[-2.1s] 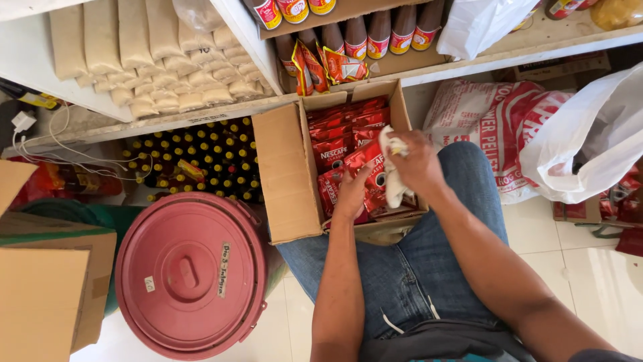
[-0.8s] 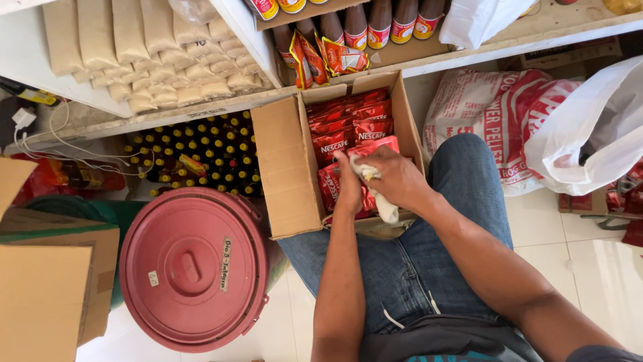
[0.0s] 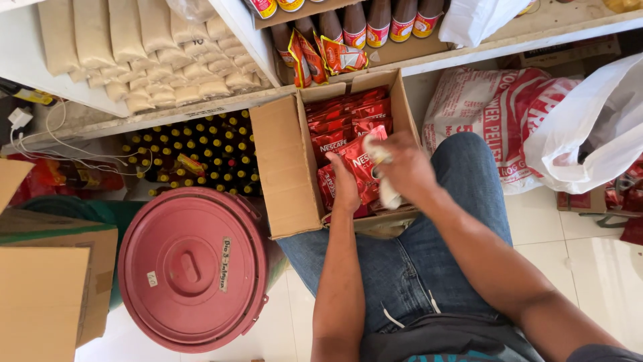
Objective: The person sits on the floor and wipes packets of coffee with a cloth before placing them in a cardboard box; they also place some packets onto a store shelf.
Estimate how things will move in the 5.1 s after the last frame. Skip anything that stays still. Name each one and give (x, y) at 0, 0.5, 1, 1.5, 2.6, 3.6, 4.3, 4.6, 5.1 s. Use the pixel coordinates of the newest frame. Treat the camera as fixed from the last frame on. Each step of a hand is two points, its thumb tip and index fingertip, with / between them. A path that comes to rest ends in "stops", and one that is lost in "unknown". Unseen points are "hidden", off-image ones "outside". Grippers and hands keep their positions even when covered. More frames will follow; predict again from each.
red Nescafe coffee packet: (366, 164) (364, 162) (367, 166) (370, 168) (368, 168) (363, 162) (352, 155) stops
white cloth: (383, 169) (390, 162) (395, 161) (388, 166) (386, 165) (394, 160) (367, 180) (382, 167) (360, 179)
left hand: (328, 156)/(350, 149) (322, 157)/(352, 142) (331, 154)/(363, 147) (334, 153)/(367, 147) (338, 151)/(368, 150) (323, 152)/(359, 141) (314, 154)/(348, 139) (310, 156)/(344, 136) (315, 157)/(347, 148)
right hand: (378, 167)/(373, 144) (387, 154)/(382, 134) (388, 148)/(386, 132) (383, 157)/(380, 137) (383, 154)/(378, 133) (390, 150)/(388, 132) (364, 176)/(353, 156) (379, 159)/(374, 142) (359, 177)/(352, 156)

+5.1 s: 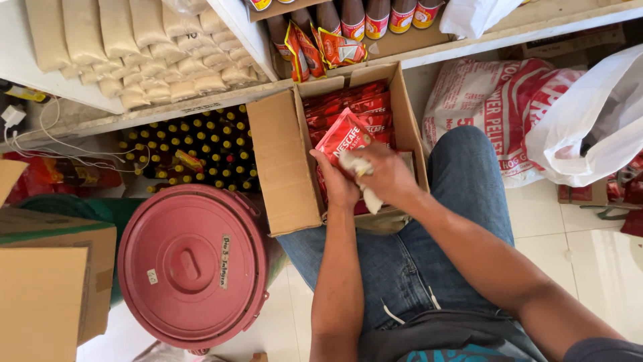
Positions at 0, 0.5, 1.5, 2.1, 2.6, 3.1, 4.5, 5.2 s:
white cloth: (361, 176) (367, 171) (365, 176) (363, 182) (362, 183) (378, 164) (377, 172) (388, 158)
left hand: (314, 154)/(347, 144) (316, 149)/(346, 133) (319, 150)/(351, 137) (317, 149)/(350, 135) (313, 151)/(346, 135) (317, 150)/(349, 132) (315, 150)/(348, 133) (312, 150)/(342, 130)
right hand: (359, 175)/(352, 153) (361, 170)/(359, 148) (361, 175)/(354, 153) (355, 182)/(349, 164) (354, 184)/(348, 165) (374, 162)/(373, 142) (366, 168)/(365, 149) (382, 152)/(384, 135)

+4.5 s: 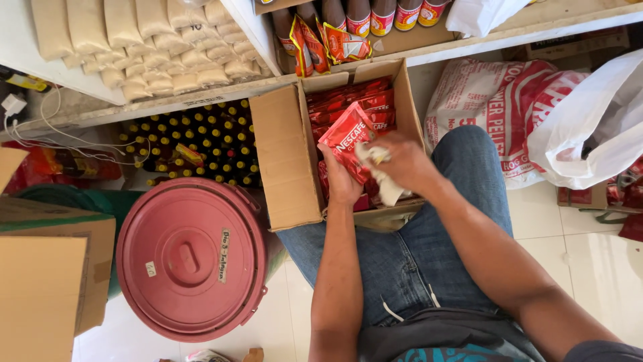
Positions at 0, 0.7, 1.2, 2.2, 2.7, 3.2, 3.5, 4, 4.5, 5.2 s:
red Nescafe coffee packet: (353, 142) (352, 143) (351, 142) (347, 139) (346, 140) (344, 140) (346, 141) (345, 142) (340, 142) (337, 141)
white cloth: (380, 169) (391, 155) (392, 156) (379, 166) (365, 179) (365, 181) (392, 156) (392, 156) (386, 162) (375, 169)
left hand: (318, 145)/(350, 128) (315, 146)/(345, 125) (312, 145)/(342, 125) (312, 144)/(342, 126) (315, 144)/(342, 129) (311, 146)/(339, 128) (311, 146)/(338, 125) (307, 147)/(336, 124) (304, 148)/(330, 127) (304, 149)/(328, 129)
right hand: (369, 164)/(368, 145) (385, 148)/(388, 131) (382, 148)/(386, 133) (372, 164)/(372, 146) (359, 178)/(355, 159) (363, 184)/(355, 164) (386, 151)/(388, 135) (384, 150)/(385, 134) (383, 158)/(383, 141) (370, 168)/(370, 153)

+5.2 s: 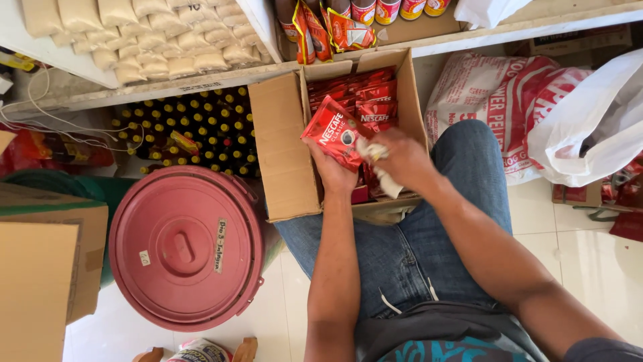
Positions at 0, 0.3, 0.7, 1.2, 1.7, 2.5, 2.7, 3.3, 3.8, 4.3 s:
red Nescafe coffee packet: (339, 133) (339, 134) (360, 140) (352, 140) (373, 159) (355, 140) (357, 141) (344, 135) (338, 141) (364, 129)
white cloth: (377, 163) (369, 176) (398, 150) (402, 161) (390, 149) (376, 183) (394, 157) (392, 146) (386, 169) (378, 172)
left hand: (305, 140)/(329, 121) (306, 141)/(331, 122) (329, 133)/(362, 122) (318, 135)/(348, 121) (354, 136)/(378, 147) (321, 138)/(354, 129) (322, 138)/(352, 126) (303, 144)/(328, 123) (316, 137)/(327, 129) (332, 133)/(356, 129)
right hand: (372, 162)/(372, 147) (361, 176)/(359, 161) (388, 140)/(391, 126) (389, 154)/(392, 140) (383, 142)/(384, 126) (371, 180)/(360, 165) (389, 149)/(389, 130) (389, 132)/(393, 119) (377, 145)/(370, 142) (366, 152)/(364, 145)

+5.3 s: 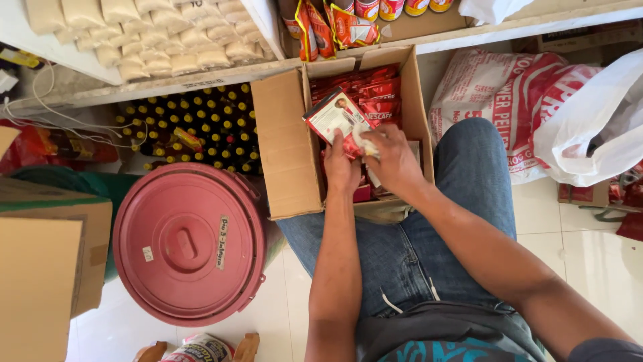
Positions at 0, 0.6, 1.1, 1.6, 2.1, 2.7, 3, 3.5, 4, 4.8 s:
red Nescafe coffee packet: (341, 124) (341, 122) (340, 123) (340, 123) (343, 122) (376, 108) (373, 122) (363, 128) (353, 125) (349, 130)
white cloth: (373, 153) (385, 157) (388, 161) (388, 161) (366, 177) (375, 165) (380, 176) (388, 155) (378, 165) (390, 156)
left hand: (336, 132)/(340, 123) (337, 135)/(341, 122) (338, 135)/(342, 123) (341, 136)/(345, 126) (323, 131)/(344, 118) (339, 128)/(362, 116) (334, 127)/(364, 124) (357, 136)/(365, 129) (339, 129)/(358, 125) (326, 130)/(349, 117)
right hand: (367, 157)/(364, 137) (382, 145)/(377, 128) (383, 151)/(377, 134) (383, 152)/(377, 135) (361, 176)/(350, 159) (371, 158)/(363, 140) (375, 166)/(364, 153) (385, 140)/(380, 127) (371, 157)/(365, 141) (384, 143)/(382, 129)

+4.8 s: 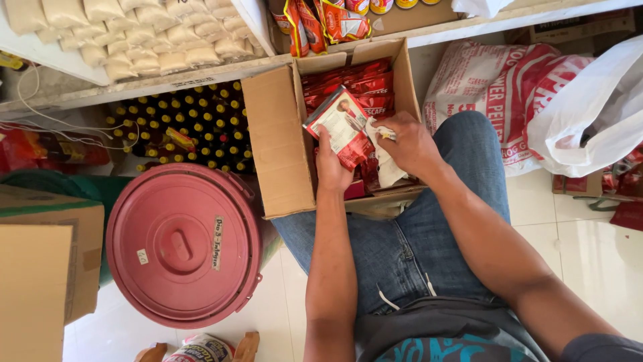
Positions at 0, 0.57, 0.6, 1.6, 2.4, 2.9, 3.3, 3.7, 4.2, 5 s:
red Nescafe coffee packet: (343, 127) (358, 136) (359, 136) (355, 132) (354, 131) (357, 130) (360, 130) (358, 130) (364, 132) (358, 132)
white cloth: (385, 152) (391, 150) (391, 150) (386, 159) (376, 163) (371, 167) (368, 167) (369, 169) (374, 168) (382, 156)
left hand: (320, 127)/(342, 114) (323, 125)/(356, 115) (325, 125)/(358, 115) (324, 126)/(356, 116) (324, 126)/(357, 117) (329, 126)/(359, 121) (331, 126)/(360, 122) (328, 127)/(358, 120) (332, 127)/(361, 123) (327, 127)/(357, 119)
right hand: (378, 139)/(376, 125) (385, 134)/(382, 120) (386, 134)/(383, 120) (375, 146)/(371, 134) (366, 153)/(360, 139) (363, 159)/(352, 140) (360, 158)/(352, 140) (360, 161)/(353, 144) (365, 156)/(355, 140) (375, 139)/(370, 127)

